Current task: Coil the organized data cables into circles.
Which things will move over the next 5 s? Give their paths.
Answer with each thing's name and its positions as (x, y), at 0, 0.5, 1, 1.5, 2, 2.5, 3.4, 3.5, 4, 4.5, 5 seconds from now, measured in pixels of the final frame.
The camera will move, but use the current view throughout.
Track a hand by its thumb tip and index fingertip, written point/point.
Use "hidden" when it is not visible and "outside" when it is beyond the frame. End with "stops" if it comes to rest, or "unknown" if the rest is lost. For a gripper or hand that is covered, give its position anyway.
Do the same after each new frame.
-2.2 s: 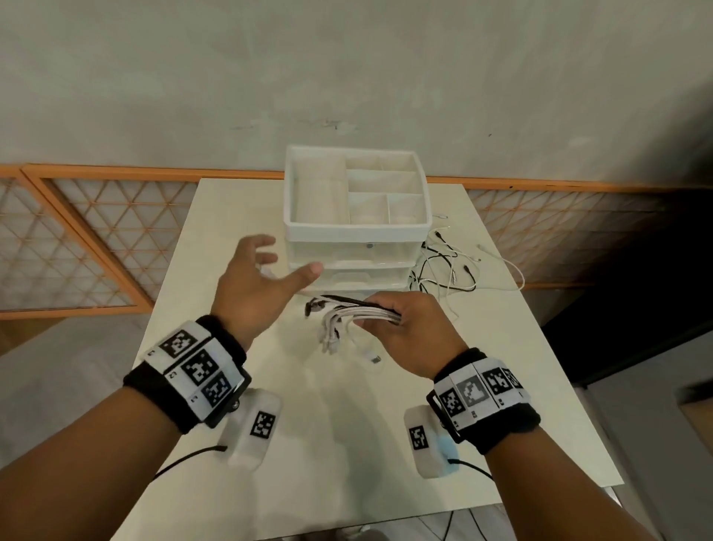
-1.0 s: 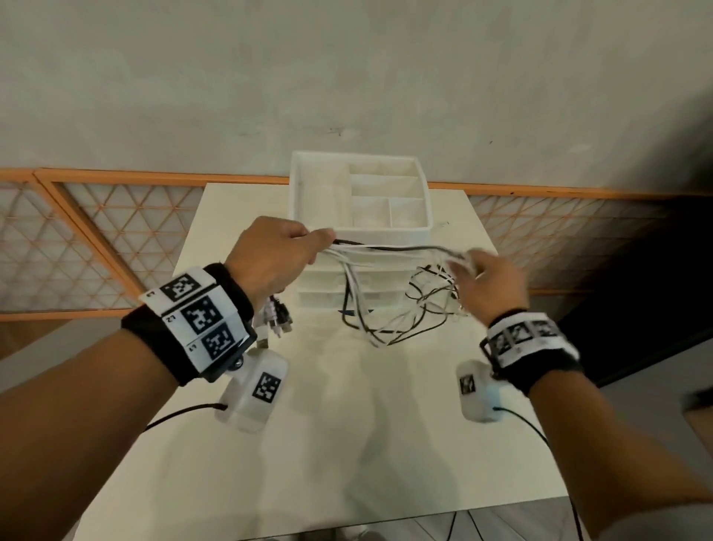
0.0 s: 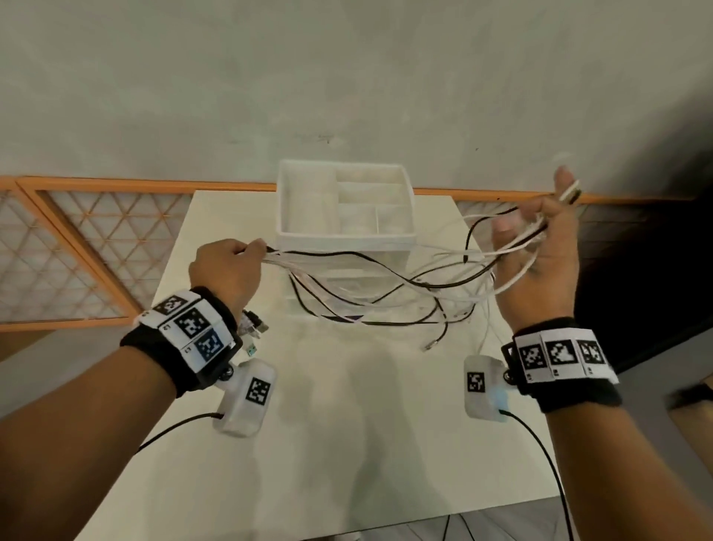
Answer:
bundle of black and white data cables: (384, 284) (344, 285) (347, 320) (350, 320) (348, 314) (356, 279) (336, 289) (339, 265) (345, 261) (334, 318) (387, 330)
left hand: (261, 232)/(259, 264) (288, 210)/(274, 232) (352, 263)/(323, 300) (360, 281)/(338, 300) (354, 246)/(339, 286) (286, 181)/(296, 217) (323, 220)/(306, 254) (335, 227)/(320, 261) (244, 239)/(252, 269) (312, 286)/(317, 309) (312, 338)/(297, 375)
right hand: (502, 221)/(514, 210) (407, 347)/(387, 298) (349, 296)/(342, 282) (351, 294)/(361, 294) (352, 292)/(349, 285) (456, 269)/(444, 276) (335, 263)/(343, 211) (322, 264)/(316, 233) (444, 243)/(436, 235) (321, 354)/(340, 269) (420, 314)/(415, 314)

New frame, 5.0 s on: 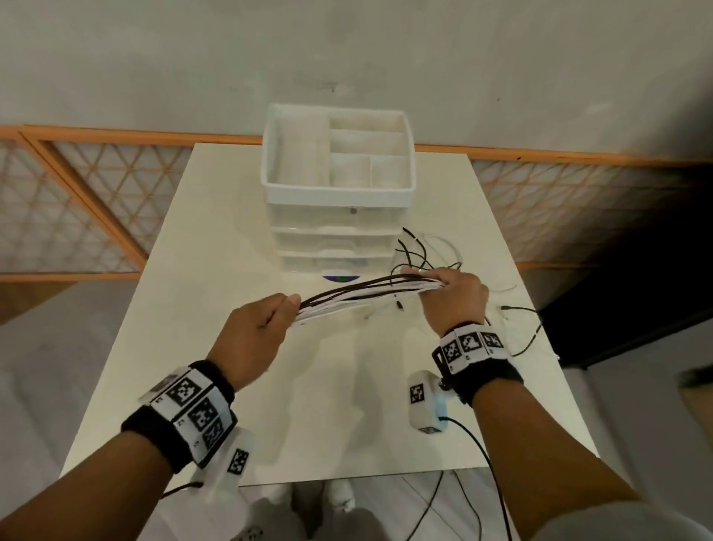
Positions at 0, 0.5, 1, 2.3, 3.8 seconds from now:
bundle of black and white data cables: (373, 289) (348, 264) (350, 249) (283, 230) (283, 263)
left hand: (293, 294)/(276, 329) (284, 278)/(306, 320) (365, 265)/(353, 237) (192, 115)/(185, 176) (222, 141)/(188, 195)
right hand: (412, 275)/(407, 274) (373, 240)/(378, 249) (364, 256)/(344, 236) (416, 305)/(429, 316) (474, 240)/(463, 245)

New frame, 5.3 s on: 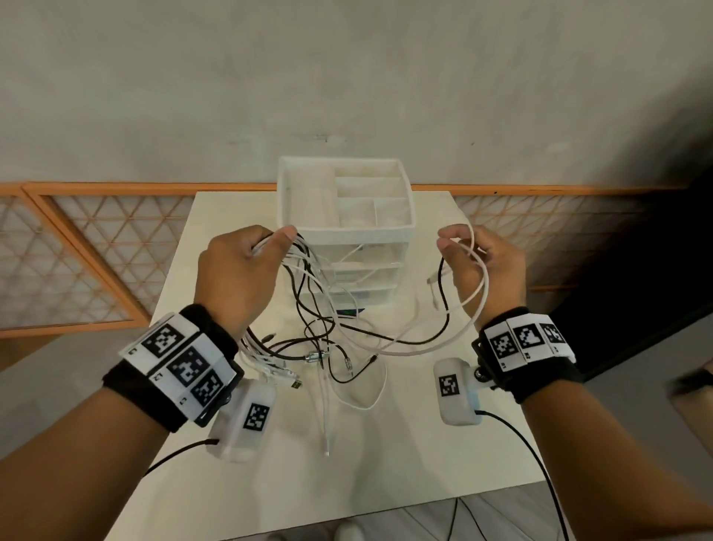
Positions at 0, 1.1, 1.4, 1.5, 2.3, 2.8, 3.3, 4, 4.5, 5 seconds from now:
bundle of black and white data cables: (323, 312) (323, 317) (323, 321) (327, 316) (355, 250) (329, 287) (317, 289) (330, 279) (337, 263) (318, 273)
left hand: (290, 223)/(257, 268) (324, 241)/(323, 267) (328, 253)/(333, 268) (331, 248)/(331, 270) (281, 230)/(249, 271) (283, 201)/(243, 248) (272, 211)/(243, 259) (328, 222)/(305, 269) (292, 181)/(302, 220) (254, 180)/(264, 215)
right hand: (444, 242)/(444, 234) (335, 269)/(339, 251) (338, 284)/(336, 282) (351, 287)/(345, 289) (495, 201)/(486, 213) (475, 247)/(466, 254) (456, 293)/(454, 247) (339, 289)/(328, 262) (443, 282)/(441, 289) (474, 290)/(478, 297)

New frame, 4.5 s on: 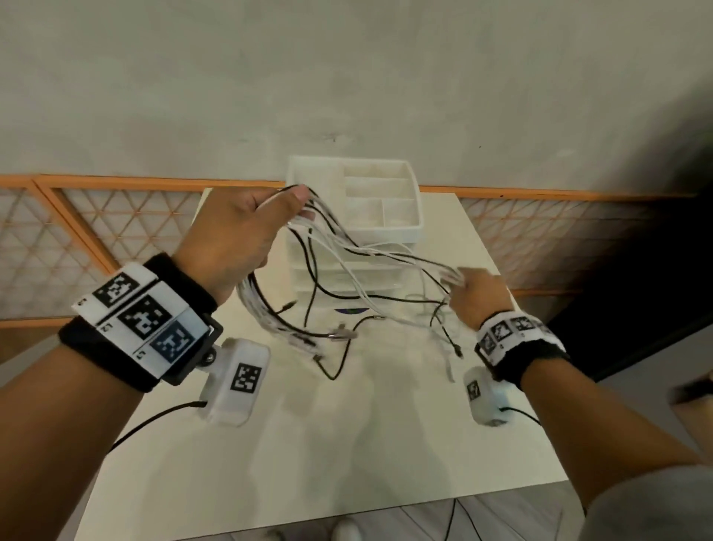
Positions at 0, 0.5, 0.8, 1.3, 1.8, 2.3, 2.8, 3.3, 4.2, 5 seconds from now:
bundle of black and white data cables: (345, 262) (326, 271) (322, 291) (369, 243) (393, 244) (437, 111) (415, 336) (380, 358) (356, 362) (351, 355)
left hand: (306, 179)/(314, 218) (268, 177)/(276, 212) (285, 188)/(290, 224) (359, 205)/(324, 249) (317, 264)/(305, 313) (331, 163)/(348, 185) (337, 320)/(341, 325) (355, 357)/(362, 354) (312, 334)/(330, 339) (327, 318)/(344, 323)
right hand: (449, 283)/(447, 290) (480, 292)/(483, 299) (484, 279)/(484, 246) (373, 248)/(385, 262) (465, 215)/(467, 225) (487, 66)/(510, 64) (454, 357)/(448, 340) (361, 372)/(354, 346) (339, 365)/(334, 346) (322, 368)/(332, 342)

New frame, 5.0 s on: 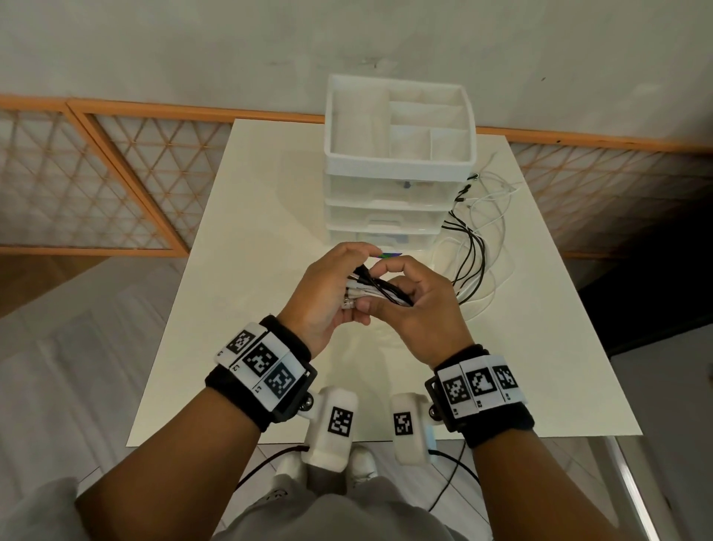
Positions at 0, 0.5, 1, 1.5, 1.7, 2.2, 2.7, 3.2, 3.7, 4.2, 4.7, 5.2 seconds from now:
bundle of black and white data cables: (390, 291) (377, 269) (414, 269) (390, 257) (390, 233) (399, 192) (366, 227) (376, 232) (371, 207) (358, 202) (393, 253) (342, 199)
left hand: (368, 251)/(384, 258) (360, 250)/(361, 255) (427, 227)/(415, 263) (387, 224)/(369, 278) (360, 182)/(355, 238) (369, 177)/(399, 214) (397, 224)/(389, 249) (391, 262)/(390, 267) (401, 199)/(383, 236) (401, 207)/(356, 227) (419, 280)/(397, 296) (358, 199)/(355, 228)
right hand: (359, 302)/(371, 277) (379, 273)/(376, 272) (382, 274)/(377, 274) (408, 256)/(395, 247) (424, 251)/(408, 272) (415, 227)/(404, 210) (412, 226)/(390, 164) (394, 212)/(372, 201) (385, 201)/(384, 155) (405, 276)/(430, 284) (423, 259)/(434, 258) (423, 217)/(416, 233)

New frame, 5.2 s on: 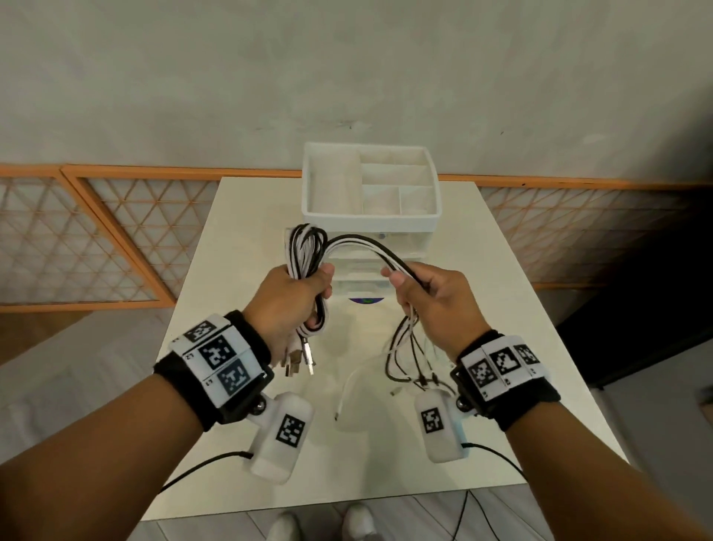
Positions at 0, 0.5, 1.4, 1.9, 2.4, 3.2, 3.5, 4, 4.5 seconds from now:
bundle of black and white data cables: (315, 259) (320, 255) (312, 234) (275, 198) (309, 219) (362, 292) (357, 275) (325, 248) (322, 243)
left hand: (331, 258)/(329, 284) (359, 251)/(344, 280) (334, 213)/(341, 227) (299, 180)/(306, 191) (333, 199)/(338, 213) (387, 317)/(370, 308) (366, 302)/(371, 298) (341, 242)/(339, 267) (338, 232)/(330, 266)
right hand: (392, 272)/(385, 288) (346, 313)/(323, 297) (325, 329)/(333, 278) (353, 350)/(372, 341) (316, 318)/(343, 335) (381, 291)/(388, 304) (372, 288)/(373, 293) (387, 258)/(369, 266) (382, 257)/(360, 246)

